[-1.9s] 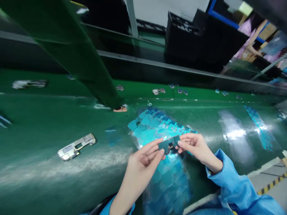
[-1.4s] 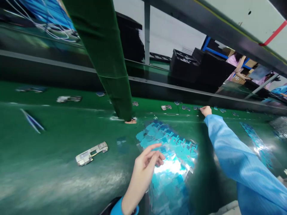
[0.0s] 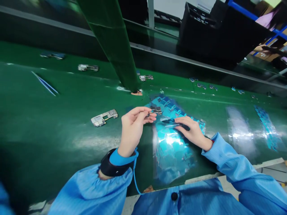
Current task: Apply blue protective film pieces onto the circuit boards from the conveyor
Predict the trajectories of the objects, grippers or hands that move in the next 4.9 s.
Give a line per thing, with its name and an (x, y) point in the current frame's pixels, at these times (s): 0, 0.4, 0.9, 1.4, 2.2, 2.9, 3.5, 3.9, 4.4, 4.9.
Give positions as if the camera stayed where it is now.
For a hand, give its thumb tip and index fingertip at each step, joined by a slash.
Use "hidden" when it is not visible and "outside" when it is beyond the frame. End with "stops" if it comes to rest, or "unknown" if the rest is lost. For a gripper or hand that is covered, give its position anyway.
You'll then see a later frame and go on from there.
phone circuit board: (154, 111) (162, 115) (168, 123) (168, 127) (159, 116) (133, 102) (151, 109) (164, 116) (167, 114) (171, 118)
phone circuit board: (146, 78) (146, 78) (146, 78) (146, 78) (146, 78) (165, 82) (184, 100) stops
blue protective film piece: (170, 123) (173, 110) (169, 122) (170, 123) (164, 117) (146, 108) (158, 115) (172, 122) (187, 118) (175, 127)
left hand: (150, 110)/(152, 110) (167, 121)/(167, 123) (170, 119)/(168, 123) (171, 121)/(168, 124) (161, 124)/(164, 125) (143, 110)/(146, 111) (154, 118)/(156, 119) (162, 126)/(165, 127) (162, 125)/(159, 109) (165, 123)/(167, 117)
right hand: (176, 127)/(173, 123) (177, 117)/(176, 111) (172, 135)/(168, 123) (174, 133)/(170, 130) (170, 120)/(171, 124) (166, 80)/(166, 76) (185, 103)/(184, 104) (182, 125)/(183, 124) (199, 121)/(196, 121) (186, 125)/(187, 126)

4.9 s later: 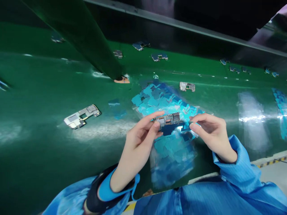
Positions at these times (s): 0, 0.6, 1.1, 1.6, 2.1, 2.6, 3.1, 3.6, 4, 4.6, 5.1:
phone circuit board: (167, 120) (164, 125) (167, 126) (167, 126) (168, 125) (168, 125) (168, 124) (169, 122) (173, 121) (174, 120) (193, 94)
blue protective film piece: (174, 127) (173, 127) (173, 128) (173, 128) (173, 128) (173, 128) (172, 127) (172, 127) (172, 127) (171, 126) (192, 95)
left hand: (161, 122)/(163, 113) (169, 138)/(171, 118) (171, 138)/(173, 119) (171, 137)/(172, 120) (171, 136)/(172, 119) (174, 135)/(173, 120) (175, 134)/(173, 120) (171, 133)/(171, 120) (172, 132)/(171, 120) (172, 130)/(170, 119) (161, 122)/(163, 110)
right hand: (189, 125)/(190, 125) (186, 126)/(188, 125) (187, 126)/(187, 125) (186, 126)/(186, 125) (186, 126)/(186, 125) (185, 126)/(186, 125) (185, 126)/(186, 125) (184, 125)/(185, 125) (184, 126)/(186, 125) (190, 117)/(191, 117) (201, 94)/(199, 97)

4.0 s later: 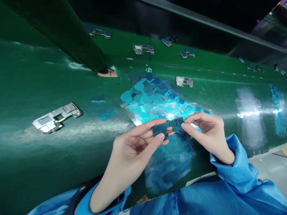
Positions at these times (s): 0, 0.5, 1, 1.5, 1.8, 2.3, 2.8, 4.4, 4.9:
phone circuit board: (169, 128) (168, 127) (192, 91) (245, 68) stops
phone circuit board: (143, 50) (143, 50) (143, 50) (143, 50) (153, 32) (122, 128) (116, 152) (140, 183) (144, 183)
blue protective film piece: (168, 128) (167, 127) (191, 91) hidden hidden hidden hidden hidden hidden
blue protective film piece: hidden hidden hidden hidden hidden hidden hidden (188, 139) (169, 135)
left hand: (168, 134)/(167, 120) (168, 132)/(166, 119) (155, 124)/(158, 108) (152, 122)/(156, 113) (146, 118)/(149, 113) (144, 114)/(146, 106) (128, 119)/(131, 124) (167, 138)/(161, 156) (165, 142)/(168, 148)
right hand: (182, 126)/(184, 125) (189, 116)/(189, 116) (201, 90)/(197, 94) (196, 48)/(197, 40) (160, 45)/(160, 39) (155, 117)/(152, 107) (176, 127)/(172, 116) (193, 136)/(191, 137) (174, 137)/(171, 138)

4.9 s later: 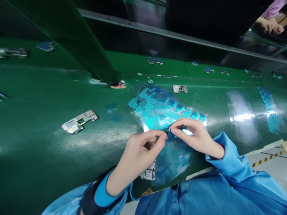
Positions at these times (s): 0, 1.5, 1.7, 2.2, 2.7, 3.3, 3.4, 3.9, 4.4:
phone circuit board: (149, 170) (165, 121) (163, 122) (165, 125) (165, 125) (164, 124) stops
left hand: (165, 136)/(167, 142) (165, 130)/(167, 119) (164, 129)/(167, 118) (168, 138)/(169, 119) (168, 138)/(169, 120) (168, 139)/(169, 120) (168, 139)/(169, 120) (169, 136)/(168, 121) (169, 134)/(168, 121)
right hand: (172, 132)/(170, 132) (184, 123)/(185, 124) (184, 123)/(185, 124) (183, 123)/(183, 124) stops

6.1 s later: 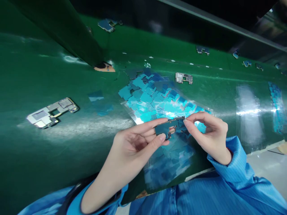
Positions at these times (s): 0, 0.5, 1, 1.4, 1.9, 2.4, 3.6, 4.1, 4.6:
phone circuit board: (170, 128) (169, 127) (171, 118) (184, 56) (194, 50) stops
blue protective film piece: (170, 128) (171, 127) (172, 120) (186, 51) hidden hidden hidden hidden hidden
blue protective film piece: hidden hidden hidden hidden hidden (167, 103) hidden hidden (199, 115)
left hand: (171, 134)/(168, 119) (172, 134)/(168, 119) (158, 122)/(162, 111) (152, 118)/(154, 109) (145, 115)/(150, 108) (160, 119)/(156, 110) unknown
right hand: (186, 123)/(186, 124) (189, 118)/(189, 119) (185, 120)/(183, 120) (191, 45)/(190, 47) (173, 116)/(168, 102) (175, 107)/(171, 100) unknown

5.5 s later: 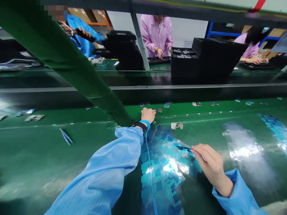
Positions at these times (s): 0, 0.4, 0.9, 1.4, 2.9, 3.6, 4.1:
phone circuit board: (157, 110) (162, 112) (171, 157) (183, 167) (188, 172) stops
blue protective film piece: (184, 149) (186, 146) (178, 161) (170, 163) stops
left hand: (158, 109)/(156, 107) (159, 111)/(158, 111) (160, 156)/(161, 148) (164, 168)/(166, 154) unknown
right hand: (194, 152)/(191, 150) (198, 148)/(193, 147) (186, 154)/(188, 157) (179, 158)/(179, 159) stops

